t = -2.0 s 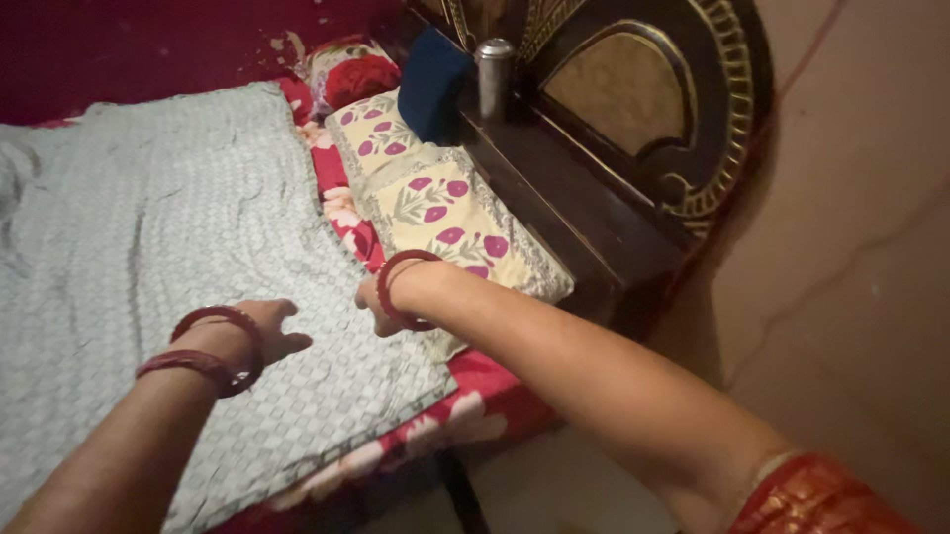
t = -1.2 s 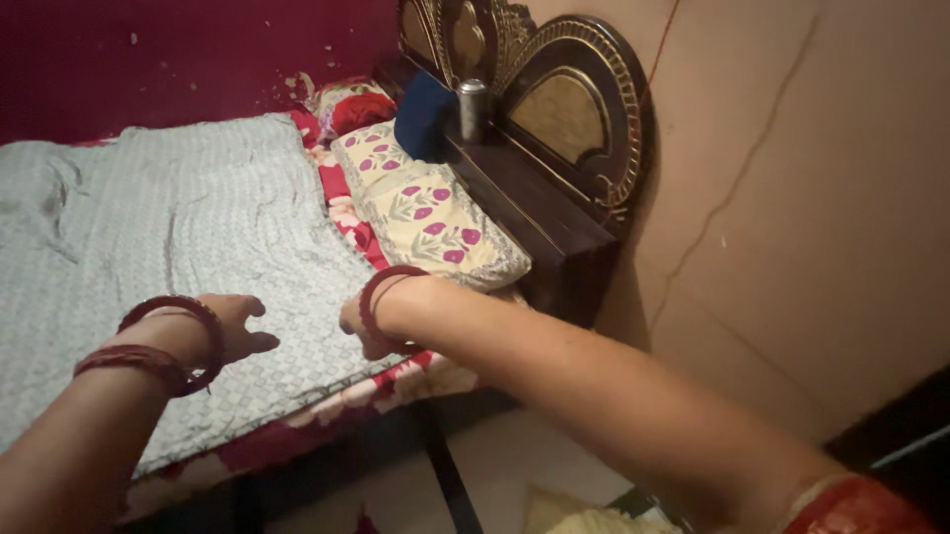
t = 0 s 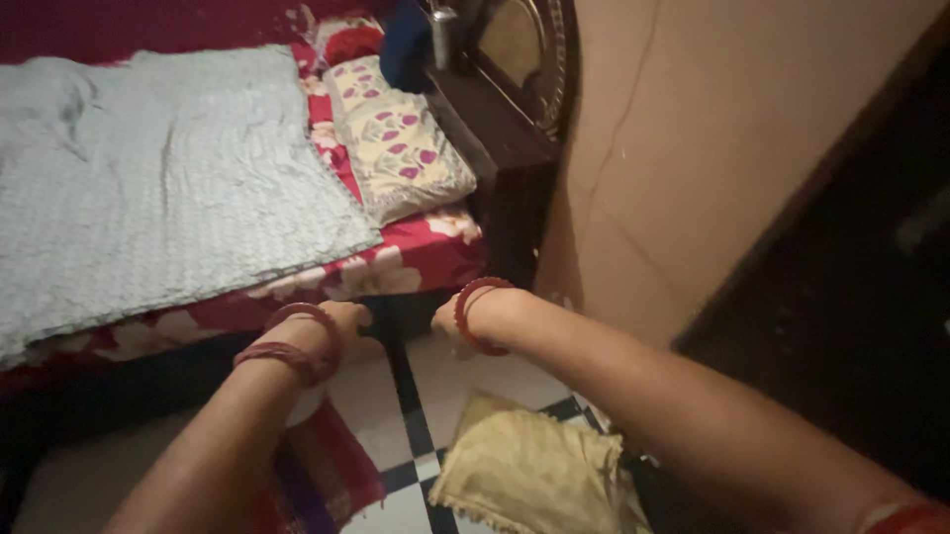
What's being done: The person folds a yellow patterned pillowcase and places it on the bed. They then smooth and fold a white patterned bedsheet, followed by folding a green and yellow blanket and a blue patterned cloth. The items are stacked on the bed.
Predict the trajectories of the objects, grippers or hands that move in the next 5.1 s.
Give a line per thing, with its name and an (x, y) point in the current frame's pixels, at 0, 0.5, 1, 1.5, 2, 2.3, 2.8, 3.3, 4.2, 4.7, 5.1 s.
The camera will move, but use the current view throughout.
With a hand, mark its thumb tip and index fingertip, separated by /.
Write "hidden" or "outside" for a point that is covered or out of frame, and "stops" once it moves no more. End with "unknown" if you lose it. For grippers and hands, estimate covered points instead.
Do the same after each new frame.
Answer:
yellow and orange fringed pillow: (534, 475) (534, 475) (534, 475) (534, 475) (534, 475) (534, 475) (588, 511) (479, 454) (319, 346) (328, 334) (356, 281)
left hand: (373, 353)/(361, 325) (377, 380)/(374, 337) (436, 404)/(422, 372) (460, 461)/(445, 441) (482, 486)/(465, 470) (478, 496)/(475, 477) (480, 492)/(477, 460) (506, 434)/(494, 383) (290, 337)/(290, 284) (151, 333)/(153, 312) (271, 209)/(271, 190)
right hand: (466, 355)/(460, 339) (482, 400)/(476, 391) (506, 427)/(508, 428) (524, 487)/(508, 469) (535, 529)/(519, 473) outside/(513, 474) (534, 488)/(530, 468) (500, 421)/(500, 401) (488, 339)/(480, 320) (334, 188)/(339, 188) (224, 160)/(239, 149)

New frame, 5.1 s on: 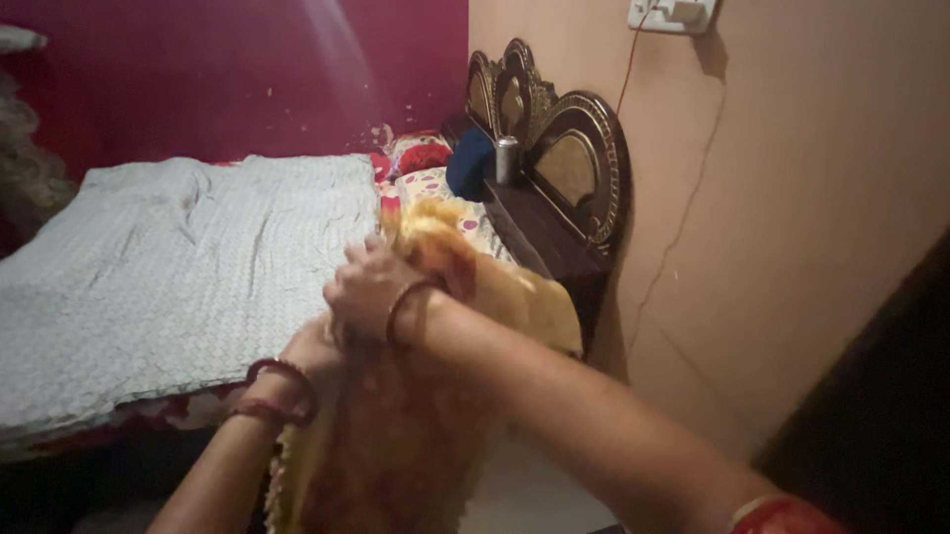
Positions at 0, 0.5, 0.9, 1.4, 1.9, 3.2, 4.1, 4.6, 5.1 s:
yellow and orange fringed pillow: (416, 393) (363, 297) (297, 310) (177, 288) (199, 265) (313, 215) (332, 212) (346, 204) (352, 184)
left hand: (365, 341)/(366, 321) (316, 222)/(310, 253) (245, 253)/(239, 290) (136, 239)/(144, 260) (166, 222)/(178, 227) (306, 195)/(302, 203) (320, 195)/(320, 184) (337, 225)/(336, 224) (342, 160)/(346, 162)
right hand: (342, 308)/(355, 297) (382, 200)/(384, 161) (384, 195)/(386, 189) (240, 201)/(266, 200) (267, 246)/(266, 244) (335, 204)/(337, 201) (347, 232)/(341, 228) (370, 227)/(370, 222) (424, 195)/(426, 186)

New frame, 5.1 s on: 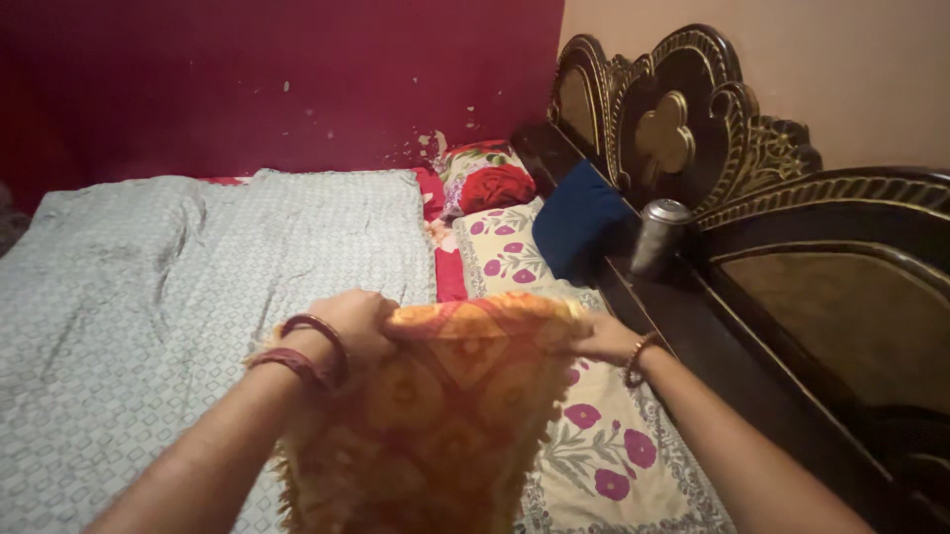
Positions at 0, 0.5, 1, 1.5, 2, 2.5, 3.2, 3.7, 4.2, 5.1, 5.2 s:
yellow and orange fringed pillow: (423, 423) (420, 356) (473, 350) (496, 360) (511, 331) (584, 312) (557, 269) (462, 246) (464, 253) (541, 213) (553, 215)
left hand: (398, 340)/(404, 328) (365, 284)/(366, 277) (454, 287)/(454, 254) (476, 296)/(485, 279) (494, 241)/(502, 213) (508, 199)/(507, 202) (455, 167)/(449, 173) (378, 150)/(379, 156) (391, 184)/(395, 185) (492, 61)/(484, 65) (501, 67)/(492, 68)
right hand: (553, 358)/(550, 325) (502, 328)/(493, 314) (487, 324)/(476, 308) (554, 377)/(534, 358) (584, 360)/(583, 359) (635, 304)/(619, 296) (602, 244)/(590, 241) (500, 217)/(495, 217) (494, 231)/(488, 230) (600, 181)/(588, 175) (606, 187)/(594, 180)

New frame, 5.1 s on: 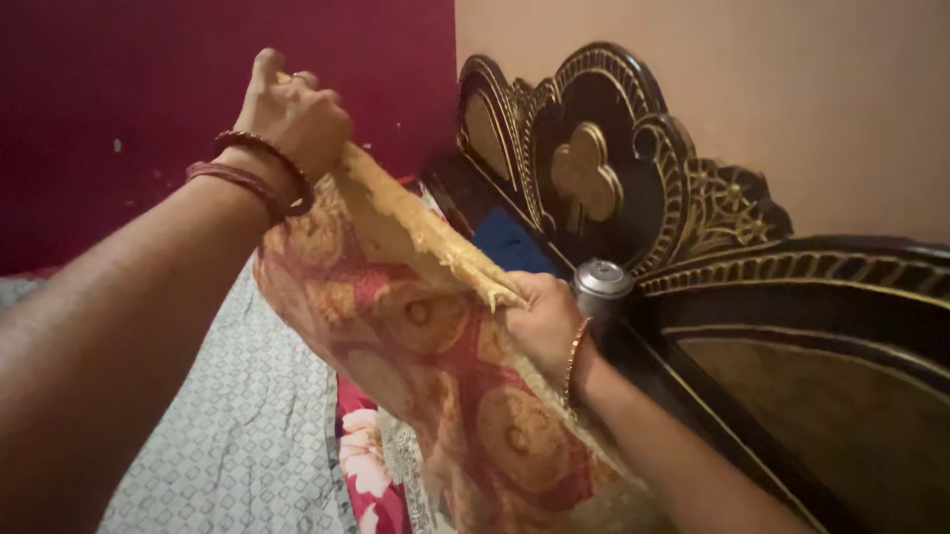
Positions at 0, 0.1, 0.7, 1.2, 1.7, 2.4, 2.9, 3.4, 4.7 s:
yellow and orange fringed pillow: (430, 356) (449, 353) (558, 431) (597, 463) (652, 508) (638, 517) (618, 508) (627, 513) outside
left hand: (330, 135)/(320, 141) (348, 141)/(336, 142) (523, 288)/(526, 287) (541, 421)/(542, 387) (573, 445)/(563, 416) (552, 381)/(539, 355) (538, 373)/(542, 372) (526, 353)/(516, 373) outside/(653, 515)
right hand: (507, 307)/(490, 296) (517, 311)/(500, 299) (605, 421)/(607, 418) (641, 464)/(680, 419) (704, 472)/(710, 454) (593, 411)/(591, 373) (553, 366)/(563, 342) (544, 352)/(569, 348) outside/(782, 512)

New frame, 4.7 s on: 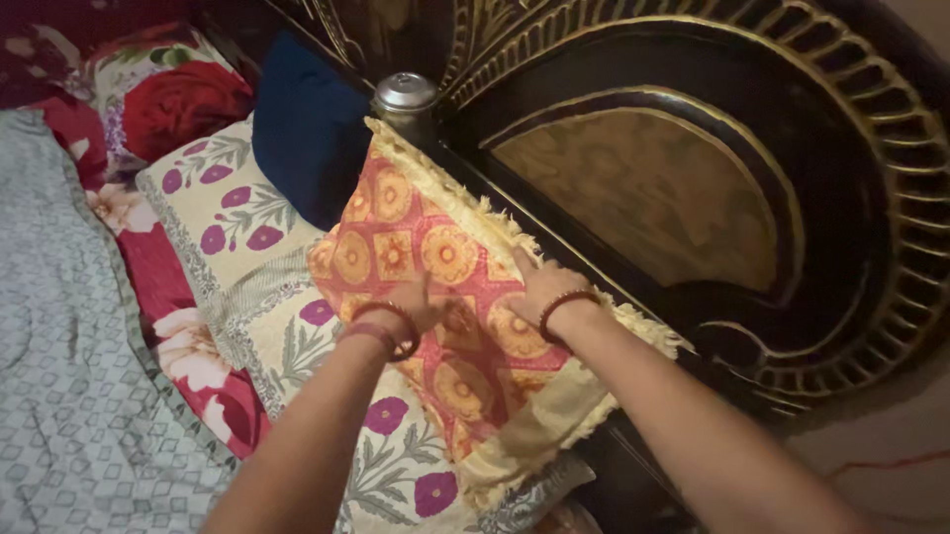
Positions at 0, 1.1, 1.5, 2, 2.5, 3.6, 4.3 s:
yellow and orange fringed pillow: (475, 311) (474, 286) (429, 237) stops
left hand: (456, 304)/(430, 280) (293, 495)/(244, 435) outside outside unknown
right hand: (501, 303)/(519, 244) (403, 387)/(392, 349) outside/(130, 527) outside unknown

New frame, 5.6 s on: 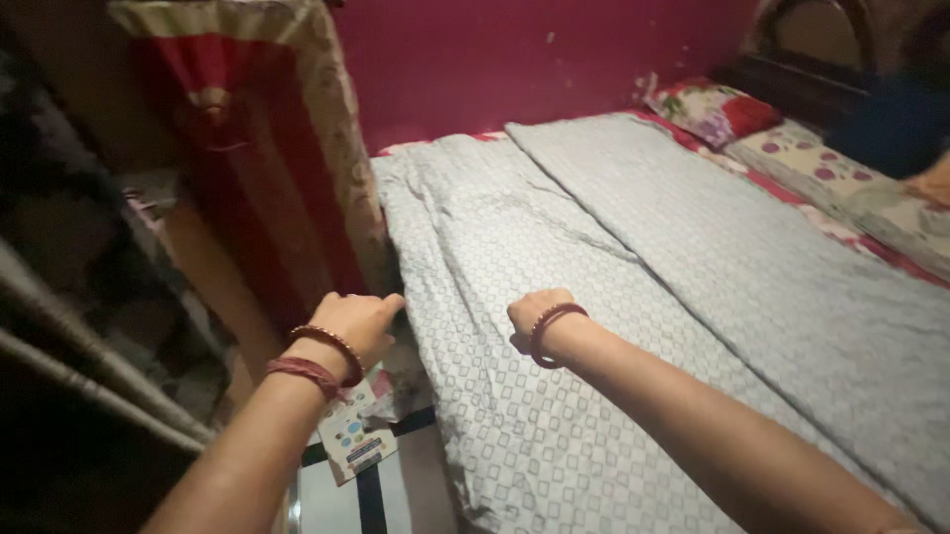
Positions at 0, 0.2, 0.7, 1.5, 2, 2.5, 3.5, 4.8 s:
white diamond-patterned bedsheet: (623, 289) (623, 289) (623, 289) (623, 289) (648, 339) (651, 334) (643, 335) (658, 271)
left hand: (387, 340)/(394, 312) (401, 339)/(409, 325) (429, 368)/(446, 341) (453, 433)/(458, 418) (466, 444)/(472, 430) (493, 397)/(475, 425) (415, 447)/(413, 440) (460, 355)/(451, 337)
right hand: (520, 339)/(531, 331) (526, 361)/(531, 358) (492, 402)/(491, 397) (477, 456)/(503, 443) (497, 452)/(502, 455) (532, 420)/(540, 436) (501, 462)/(505, 453) (566, 394)/(565, 369)

